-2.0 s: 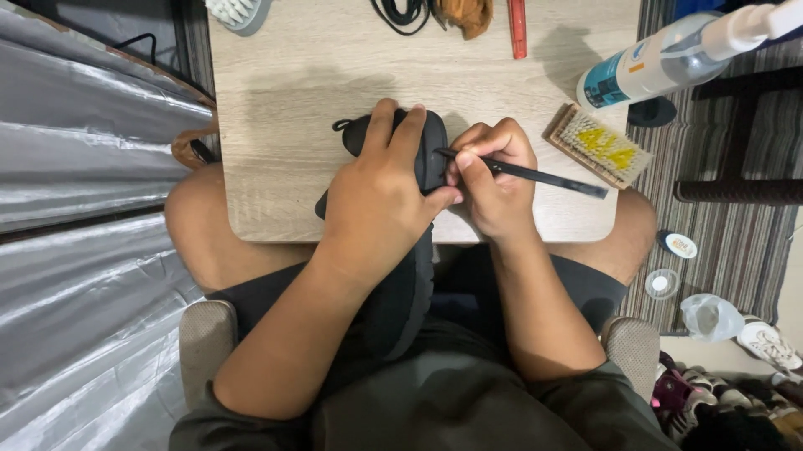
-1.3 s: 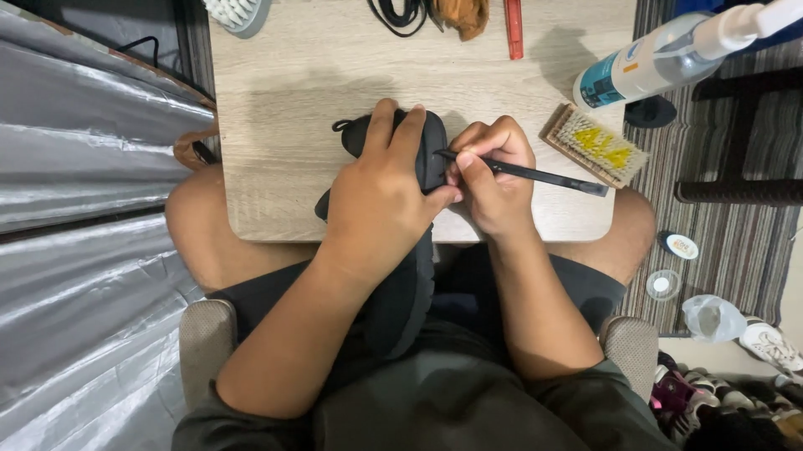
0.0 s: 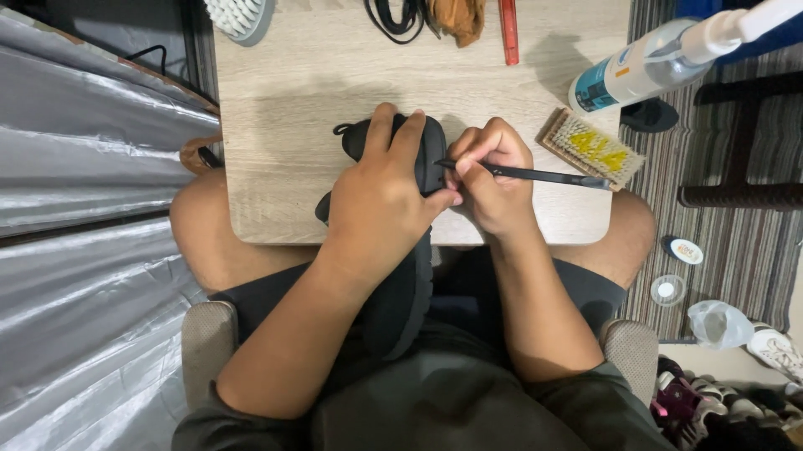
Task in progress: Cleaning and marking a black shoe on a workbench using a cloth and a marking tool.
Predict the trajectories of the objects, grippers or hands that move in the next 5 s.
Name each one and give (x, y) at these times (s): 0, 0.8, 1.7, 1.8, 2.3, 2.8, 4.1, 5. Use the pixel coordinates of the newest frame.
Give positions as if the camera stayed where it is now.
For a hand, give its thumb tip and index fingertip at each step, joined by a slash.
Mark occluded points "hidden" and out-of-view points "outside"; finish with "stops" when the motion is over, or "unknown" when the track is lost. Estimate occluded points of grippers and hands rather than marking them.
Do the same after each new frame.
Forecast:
black shoe: (391, 234) (391, 233) (393, 235) (392, 235) (392, 235) (391, 235) (400, 237) (412, 242)
thin black pointed tool: (522, 173) (517, 170) (519, 167) (516, 167) (517, 169) (519, 170) (530, 178) (536, 163)
left hand: (458, 201)/(417, 117) (459, 198)/(413, 116) (456, 192)/(415, 115) (457, 193)/(414, 116) (458, 196)/(413, 115) (459, 197)/(415, 115) (462, 194)/(421, 113) (435, 186)/(395, 104)
right hand: (457, 157)/(473, 164) (459, 150)/(472, 155) (459, 149)/(472, 155) (458, 149)/(472, 154) (458, 153)/(471, 158) (456, 155)/(472, 160) (468, 162)/(479, 160) (485, 151)/(487, 149)

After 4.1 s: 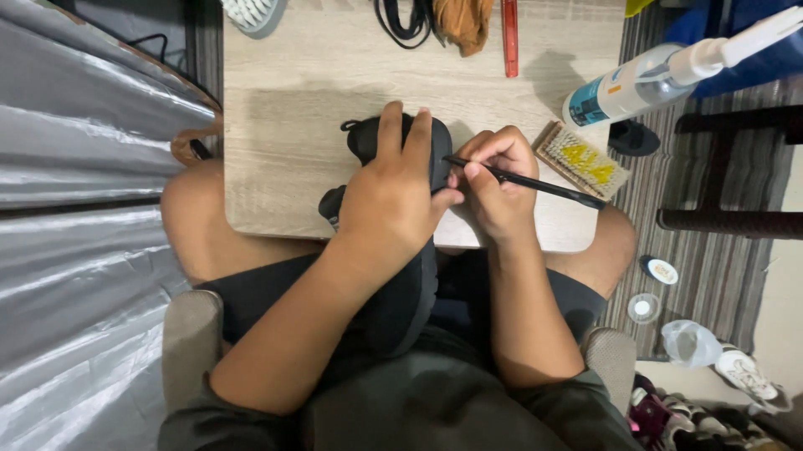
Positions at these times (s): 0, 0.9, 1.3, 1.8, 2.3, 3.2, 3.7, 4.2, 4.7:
black shoe: (397, 233) (407, 239) (380, 241) (391, 246) (407, 243) stops
thin black pointed tool: (526, 182) (531, 169) (513, 171) (507, 177) (501, 202) (508, 212) (512, 209) stops
left hand: (458, 195)/(424, 114) (434, 185)/(398, 105) (410, 180)/(384, 106) (397, 137)/(408, 124) (406, 139)/(401, 130) (424, 141)/(397, 135) stops
right hand: (467, 163)/(478, 162) (483, 155)/(486, 153) (460, 162)/(462, 157) (447, 163)/(455, 162) (461, 170)/(464, 170) (464, 174)/(470, 180) stops

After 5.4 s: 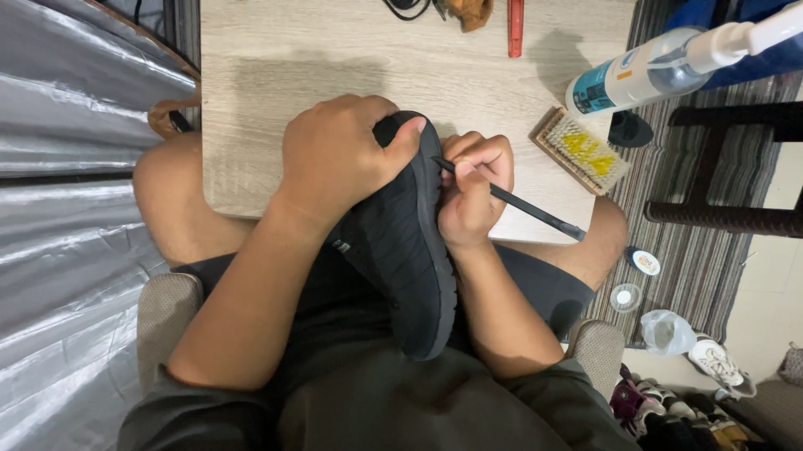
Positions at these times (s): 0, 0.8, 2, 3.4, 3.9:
black shoe: (398, 233) (398, 232) (400, 232) (387, 228) (379, 229)
thin black pointed tool: (509, 198) (511, 198) (514, 200) (460, 120) (449, 120)
left hand: (418, 124)/(393, 118) (419, 123)/(393, 117) (418, 123)/(392, 117) (383, 174)/(361, 181) (369, 167)/(336, 157)
right hand: (460, 161)/(464, 169) (460, 163)/(463, 171) (463, 164)/(465, 169) (486, 97)/(474, 59) (682, 24)/outside

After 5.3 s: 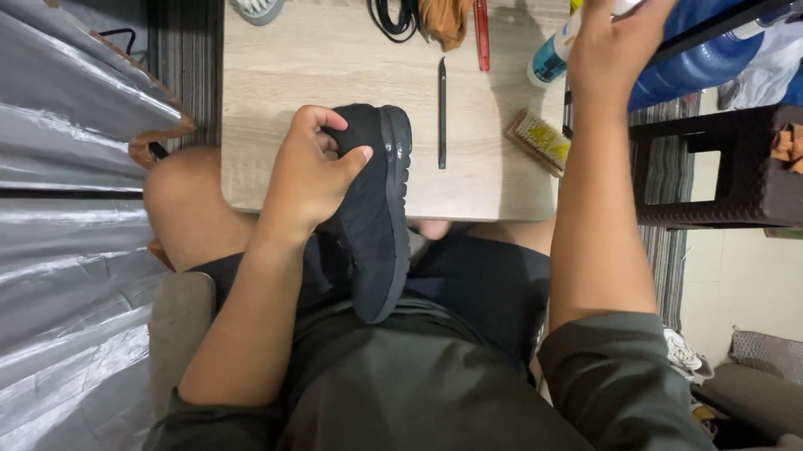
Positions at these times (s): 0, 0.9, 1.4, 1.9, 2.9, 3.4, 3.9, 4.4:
black shoe: (373, 209) (376, 206) (392, 211) (388, 210) (397, 215) stops
thin black pointed tool: (442, 113) (509, 115) (460, 198) (435, 214) (449, 204) (438, 198) (443, 205) hidden
clear spray bottle with teal label: (571, 38) (527, 49) stops
left hand: (366, 149)/(343, 130) (418, 185)/(375, 127) (429, 184)/(384, 124) (417, 184)/(379, 125) (431, 187)/(399, 118) (422, 195)/(400, 122) stops
right hand: outside (489, 127)/(491, 126) (446, 201)/(447, 185) (455, 228)/(428, 199) (437, 207)/(438, 170) (440, 204)/(429, 167) (454, 220)/(435, 174) (441, 214)/(426, 167)

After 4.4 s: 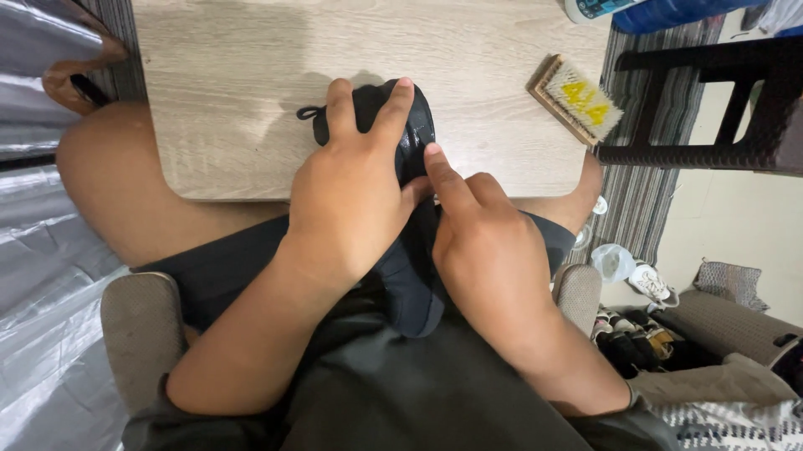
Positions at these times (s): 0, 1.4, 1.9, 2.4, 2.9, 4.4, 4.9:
left hand: (430, 181)/(402, 84) (426, 181)/(397, 82) (429, 182)/(399, 81) (421, 177)/(398, 81) (422, 185)/(398, 82) (427, 171)/(395, 79) (432, 158)/(401, 64)
right hand: (454, 209)/(436, 147) (452, 212)/(432, 151) (452, 201)/(428, 136) (456, 225)/(434, 162) (446, 195)/(424, 133) (460, 216)/(435, 153) (461, 205)/(441, 143)

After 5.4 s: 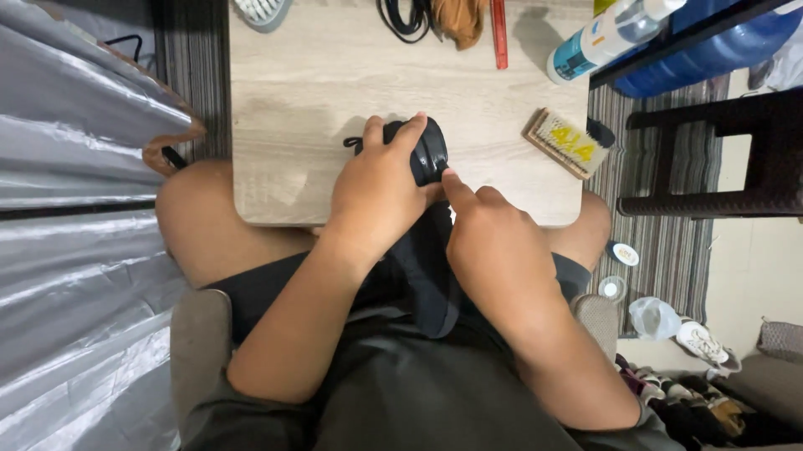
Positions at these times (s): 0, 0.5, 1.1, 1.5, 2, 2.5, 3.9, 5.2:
thin black pointed tool: (467, 215) (470, 213) (465, 206) (467, 201) (465, 208) hidden (522, 196) (513, 162)
right hand: (470, 218)/(452, 170) (474, 208)/(456, 177) (469, 200)/(446, 168) (479, 203)/(446, 169) (477, 211)/(446, 171) (467, 210)/(447, 162) (528, 186)/(502, 172) (472, 148)/(463, 150)

